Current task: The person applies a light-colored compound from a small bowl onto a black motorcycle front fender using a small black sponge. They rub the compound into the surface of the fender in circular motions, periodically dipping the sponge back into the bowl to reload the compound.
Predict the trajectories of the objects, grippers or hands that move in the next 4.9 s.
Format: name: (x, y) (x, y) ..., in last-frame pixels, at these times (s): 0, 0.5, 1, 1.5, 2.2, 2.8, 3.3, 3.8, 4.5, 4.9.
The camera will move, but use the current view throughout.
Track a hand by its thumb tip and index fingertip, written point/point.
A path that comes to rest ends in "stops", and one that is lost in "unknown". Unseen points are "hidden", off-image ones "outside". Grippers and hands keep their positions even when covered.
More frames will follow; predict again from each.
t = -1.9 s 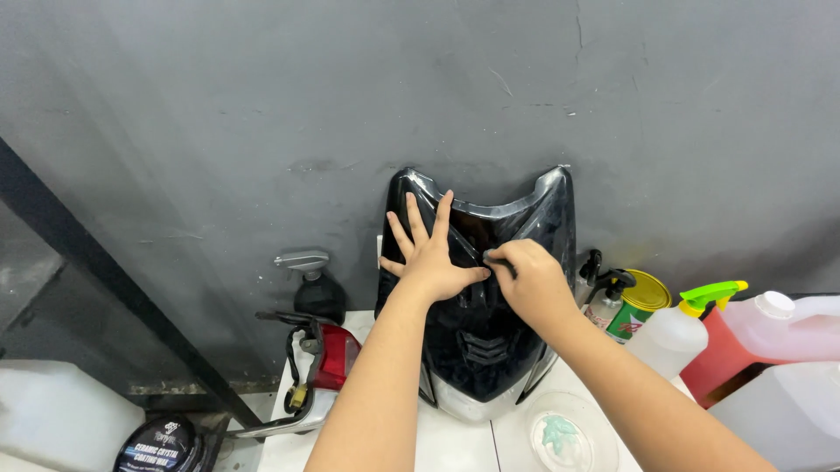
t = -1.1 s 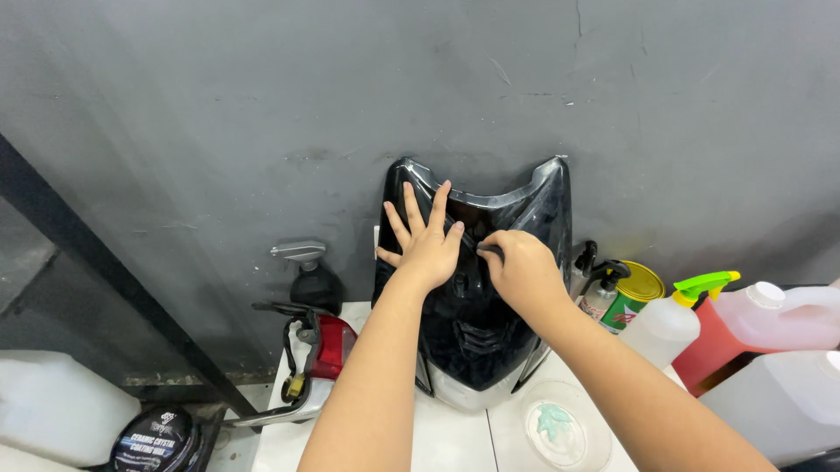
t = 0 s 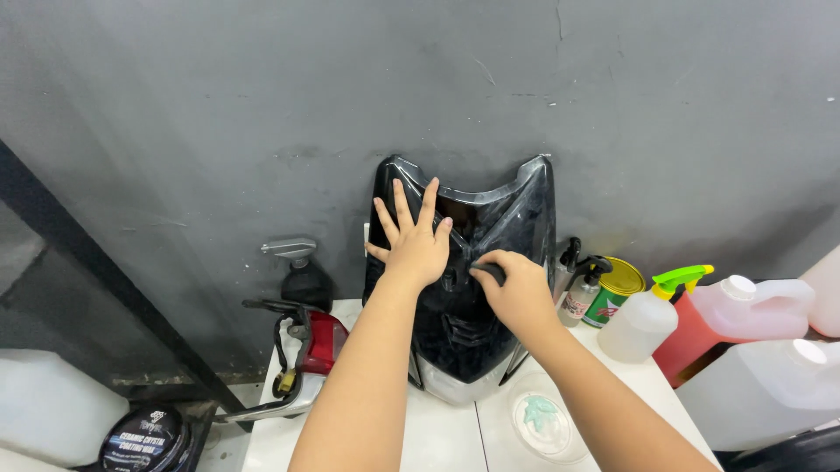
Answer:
small black sponge: (487, 270) (478, 278) (457, 250) (462, 239) (462, 218) (473, 217) (458, 187) (464, 186) (488, 236) (481, 243)
left hand: (446, 220)/(435, 184) (494, 284)/(470, 254) (463, 254)/(455, 233) (464, 238)/(468, 231) (466, 216)/(466, 212) (473, 217)/(476, 212) (460, 189)/(458, 187) (468, 190)/(467, 189) (488, 235)/(491, 233) (481, 240)/(484, 236)
right hand: (477, 267)/(476, 259) (490, 285)/(493, 259) (547, 284)/(546, 270) (557, 276)/(541, 287) (556, 277)/(534, 293) stops

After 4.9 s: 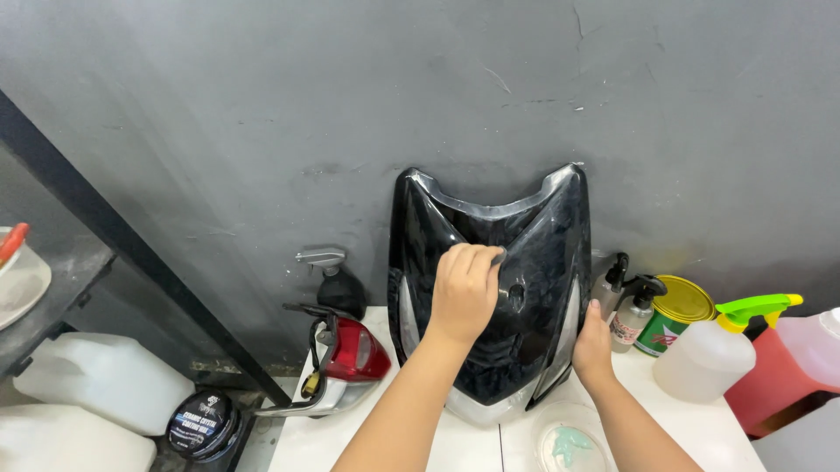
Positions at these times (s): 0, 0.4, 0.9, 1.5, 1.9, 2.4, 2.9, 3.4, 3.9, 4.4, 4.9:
small black sponge: (496, 258) (476, 249) (461, 238) (485, 255) (490, 264) (465, 245) (482, 254) (458, 233) (470, 244) (451, 204) (462, 202)
left hand: (497, 255)/(500, 251) (480, 246)/(481, 244) (465, 237)/(465, 232) (483, 258)/(483, 250) (489, 269)/(491, 263) (466, 244)/(467, 242) (483, 254)/(483, 251) (464, 230)/(461, 227) (475, 243)/(477, 236) (455, 204)/(458, 198) (465, 205)/(465, 201)

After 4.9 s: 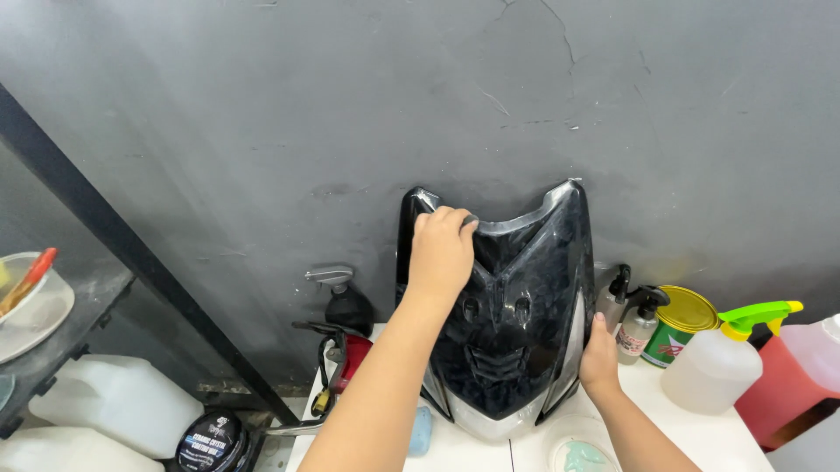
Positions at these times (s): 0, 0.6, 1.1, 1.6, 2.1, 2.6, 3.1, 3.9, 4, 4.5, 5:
small black sponge: (467, 220) (503, 216) (451, 223) (458, 249) (437, 211) (453, 212) (427, 205) (428, 191) (435, 194) (423, 192) (407, 201)
left hand: (471, 222)/(470, 219) (504, 218)/(502, 225) (455, 221)/(459, 215) (461, 246)/(464, 239) (439, 211)/(442, 205) (456, 211)/(457, 211) (428, 207)/(428, 201) (430, 191)/(429, 189) (437, 196)/(438, 194) (425, 193)/(424, 188) (413, 196)/(411, 193)

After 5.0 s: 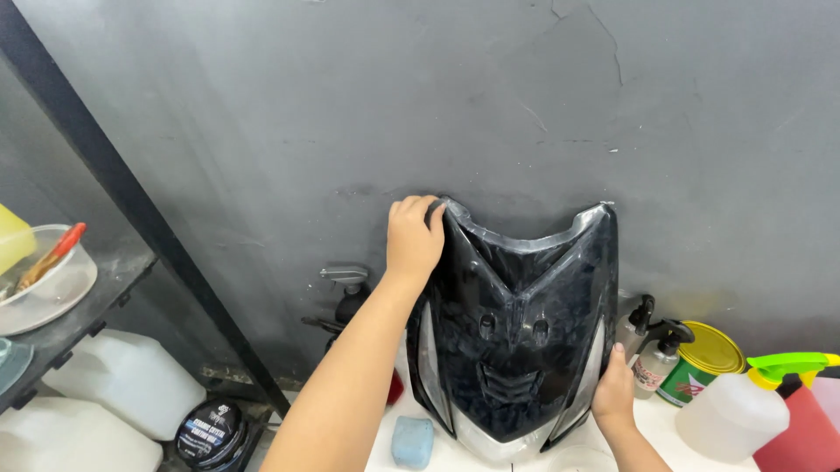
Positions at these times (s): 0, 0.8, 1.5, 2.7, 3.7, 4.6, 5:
small black sponge: (433, 210) (430, 214) (452, 237) (472, 261) (497, 299) (492, 303) (462, 257)
left hand: (440, 206)/(438, 201) (436, 207)/(434, 202) (456, 233)/(457, 226) (476, 256)/(479, 250) (502, 295)/(505, 287) (497, 298)/(499, 290) (468, 252)/(469, 245)

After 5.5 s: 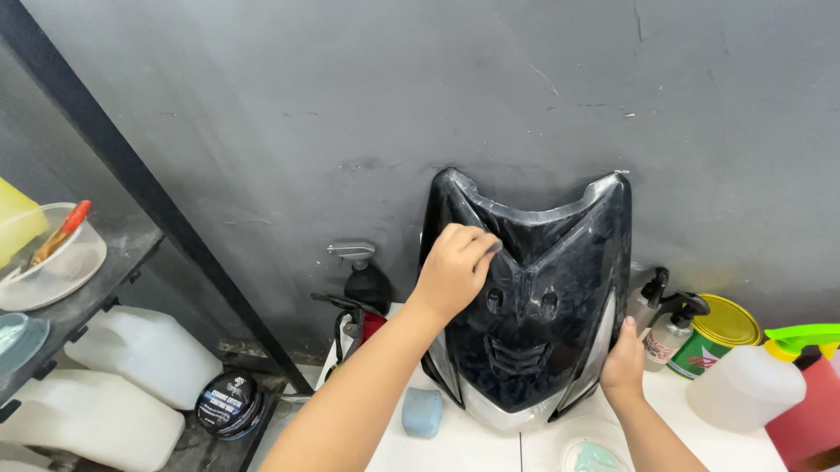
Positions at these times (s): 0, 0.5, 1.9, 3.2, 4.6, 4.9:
small black sponge: (490, 249) (492, 254) (480, 242) (449, 211) (436, 211) (420, 201)
left hand: (493, 248)/(496, 242) (489, 253)/(491, 246) (484, 234)/(484, 228) (455, 207)/(456, 200) (441, 205)/(442, 198) (424, 194)/(431, 195)

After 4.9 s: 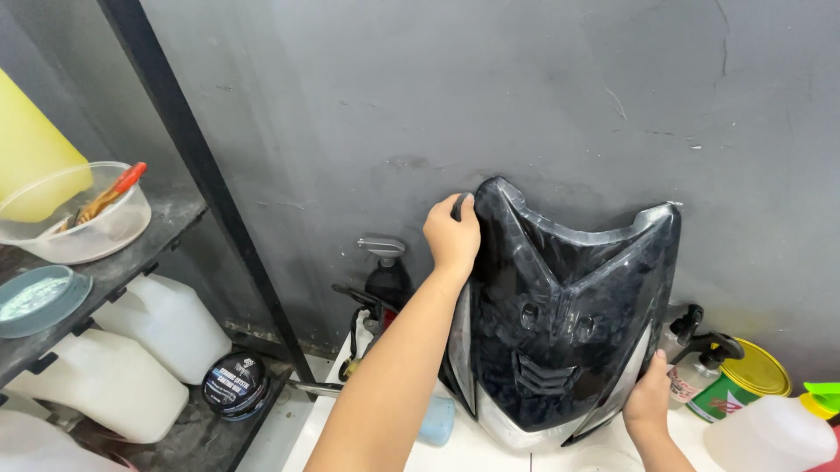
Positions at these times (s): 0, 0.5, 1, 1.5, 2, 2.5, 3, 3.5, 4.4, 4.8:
small black sponge: (459, 206) (473, 217) (487, 230) (478, 220) (504, 316) (576, 398) outside outside outside outside
left hand: (466, 199)/(471, 201) (481, 211)/(481, 207) (495, 224)/(497, 220) (487, 214)/(488, 209) (523, 309)/(515, 299) (597, 400)/(589, 379) outside outside outside outside
right hand: (664, 351)/(631, 353) (664, 351)/(629, 354) (663, 351)/(629, 350) (662, 350)/(631, 347) (661, 347)/(643, 351) (661, 378)/(665, 374) outside outside stops

